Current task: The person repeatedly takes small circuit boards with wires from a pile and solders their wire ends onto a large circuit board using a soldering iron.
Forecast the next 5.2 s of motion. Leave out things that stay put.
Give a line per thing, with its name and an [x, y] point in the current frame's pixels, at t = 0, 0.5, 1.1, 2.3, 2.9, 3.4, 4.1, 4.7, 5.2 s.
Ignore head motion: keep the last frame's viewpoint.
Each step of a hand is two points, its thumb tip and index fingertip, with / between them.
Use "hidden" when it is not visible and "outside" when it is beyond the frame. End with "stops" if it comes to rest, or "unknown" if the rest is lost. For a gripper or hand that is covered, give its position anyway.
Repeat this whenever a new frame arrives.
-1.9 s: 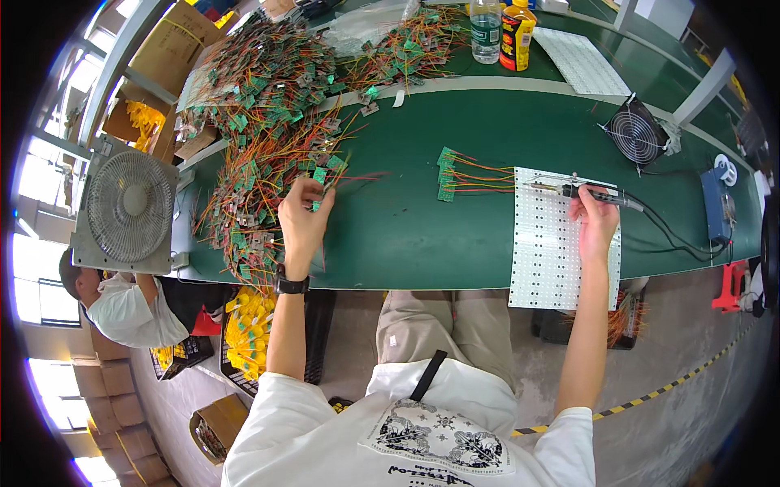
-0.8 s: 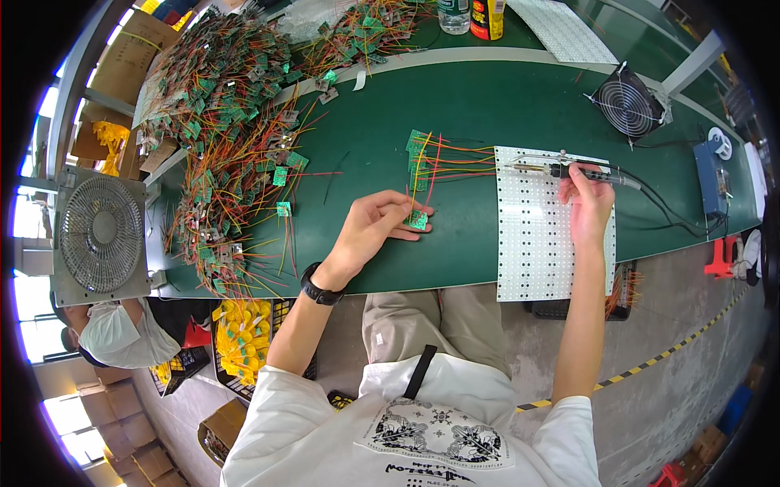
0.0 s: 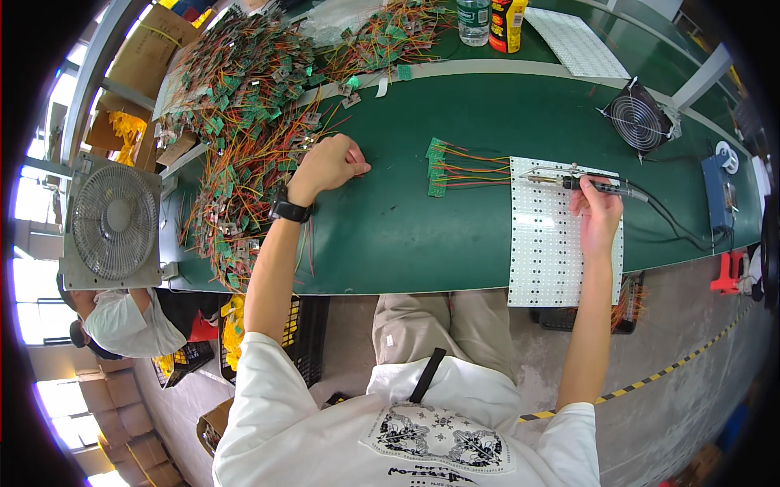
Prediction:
small green circuit board with wires: [322, 152] [324, 145] [329, 126] [482, 215] hidden hidden hidden hidden hidden
left hand: [367, 166]/[356, 165] [317, 149]/[322, 142] [340, 128]/[336, 111] [493, 196]/[497, 191] [502, 194]/[511, 183] [495, 208]/[501, 191] [502, 200]/[497, 199] stops

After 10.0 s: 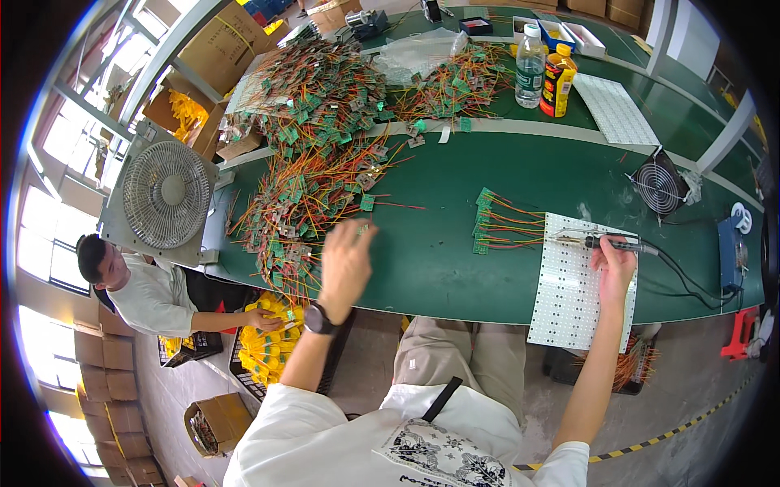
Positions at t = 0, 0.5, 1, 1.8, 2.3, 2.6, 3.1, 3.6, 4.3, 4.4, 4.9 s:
soldering iron: [604, 242] [604, 241] [604, 242] [608, 242] [610, 241] [611, 242] [613, 244] [613, 245] [621, 250] [621, 248] [615, 250]
small green circuit board with wires: [356, 229] [343, 235] [371, 241] [459, 274] [482, 272] [528, 262] hidden hidden hidden hidden hidden
left hand: [367, 247]/[378, 231] [361, 239]/[357, 230] [367, 234]/[371, 234] [449, 272]/[457, 265] [506, 272]/[503, 268] [532, 248]/[536, 242] [535, 250]/[535, 244] [531, 252]/[533, 245] [535, 258]/[533, 255] [534, 256]/[532, 253] [531, 249]/[529, 247]
right hand: [605, 238]/[604, 237] [604, 237]/[603, 237] [604, 238]/[602, 236] [607, 238]/[607, 236] [609, 238]/[608, 236] [612, 238]/[611, 234] [615, 241]/[614, 236] [616, 242]/[614, 238] [623, 246]/[623, 242] [626, 245]/[626, 242] [618, 246]/[616, 241]

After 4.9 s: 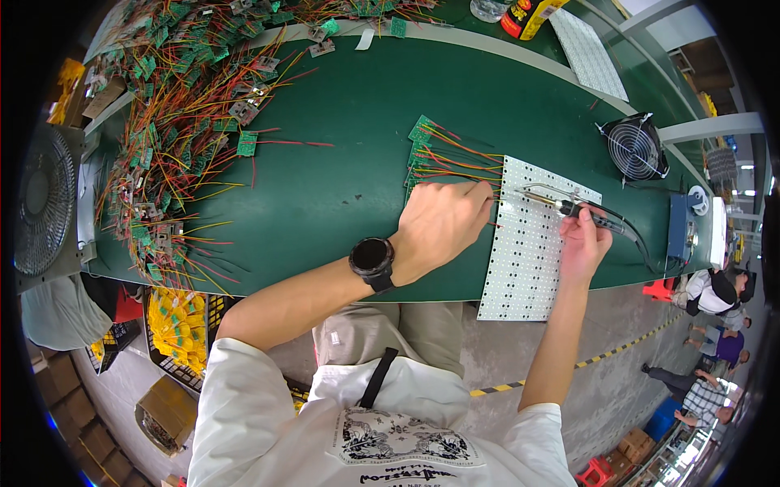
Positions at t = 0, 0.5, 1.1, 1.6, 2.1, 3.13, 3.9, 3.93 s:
left hand: [481, 205]/[479, 201] [476, 202]/[477, 200] [475, 201]/[475, 199] [475, 201]/[474, 199] [475, 201]/[475, 199] [490, 236]/[478, 221] [482, 215]/[484, 207] [481, 213]/[483, 205]
right hand: [586, 210]/[582, 202] [574, 214]/[572, 205] [572, 214]/[570, 204] [574, 213]/[571, 203] [578, 213]/[576, 205] [584, 212]/[582, 203] [596, 199]/[592, 195] [597, 197]/[594, 194]

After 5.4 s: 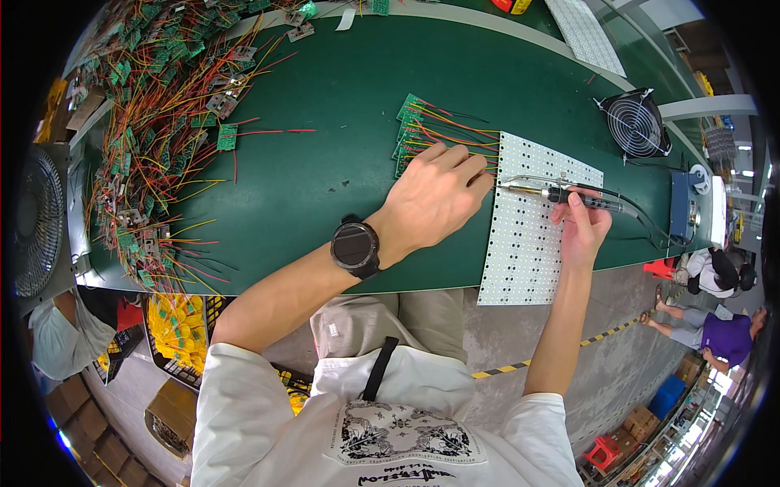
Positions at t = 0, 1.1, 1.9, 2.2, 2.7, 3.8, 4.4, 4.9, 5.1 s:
soldering iron: [570, 197] [561, 187] [571, 176] [579, 161] [573, 163] [576, 156] [581, 160] stops
small green circuit board with wires: hidden hidden hidden hidden hidden [130, 210] [139, 164] [337, 232] [452, 236]
left hand: [473, 193]/[475, 185] [471, 193]/[476, 186] [482, 309]/[501, 283] [486, 301]/[508, 279] [441, 313]/[467, 299] [128, 188]/[120, 187] [153, 156]/[141, 143] [331, 199]/[329, 190] [464, 212]/[467, 198]
right hand: [573, 196]/[571, 187] [561, 185]/[558, 182] [572, 170]/[562, 171] [577, 158]/[572, 157] [570, 160]/[571, 160] [576, 150]/[571, 146] [576, 152]/[573, 150] [574, 156]/[569, 155] [583, 158]/[576, 157]

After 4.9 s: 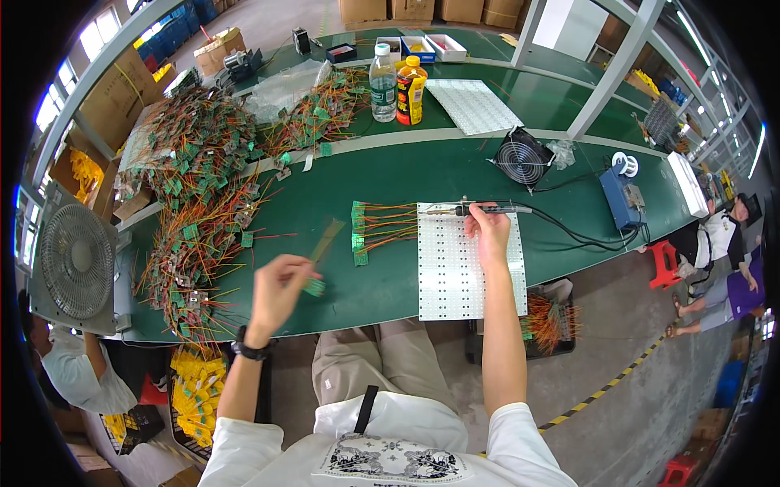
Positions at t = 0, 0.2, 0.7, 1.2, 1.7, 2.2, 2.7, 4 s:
soldering iron: [478, 209] [481, 208] [483, 209] [491, 214] [489, 226] [489, 237] stops
small green circuit board with wires: [313, 287] [390, 284] [399, 278] hidden hidden hidden hidden hidden
left hand: [306, 266]/[307, 263] [391, 265]/[395, 258] [408, 248]/[411, 248] [411, 253]/[413, 247] [411, 253]/[412, 247] [407, 250]/[408, 246] [407, 251]/[406, 247] [416, 264]/[403, 261]
right hand: [472, 206]/[471, 207] [478, 205]/[477, 206] [482, 206]/[481, 206] [490, 209]/[491, 207] [491, 221]/[490, 218] [490, 234]/[489, 229] [486, 235]/[487, 228] [491, 230]/[490, 226]

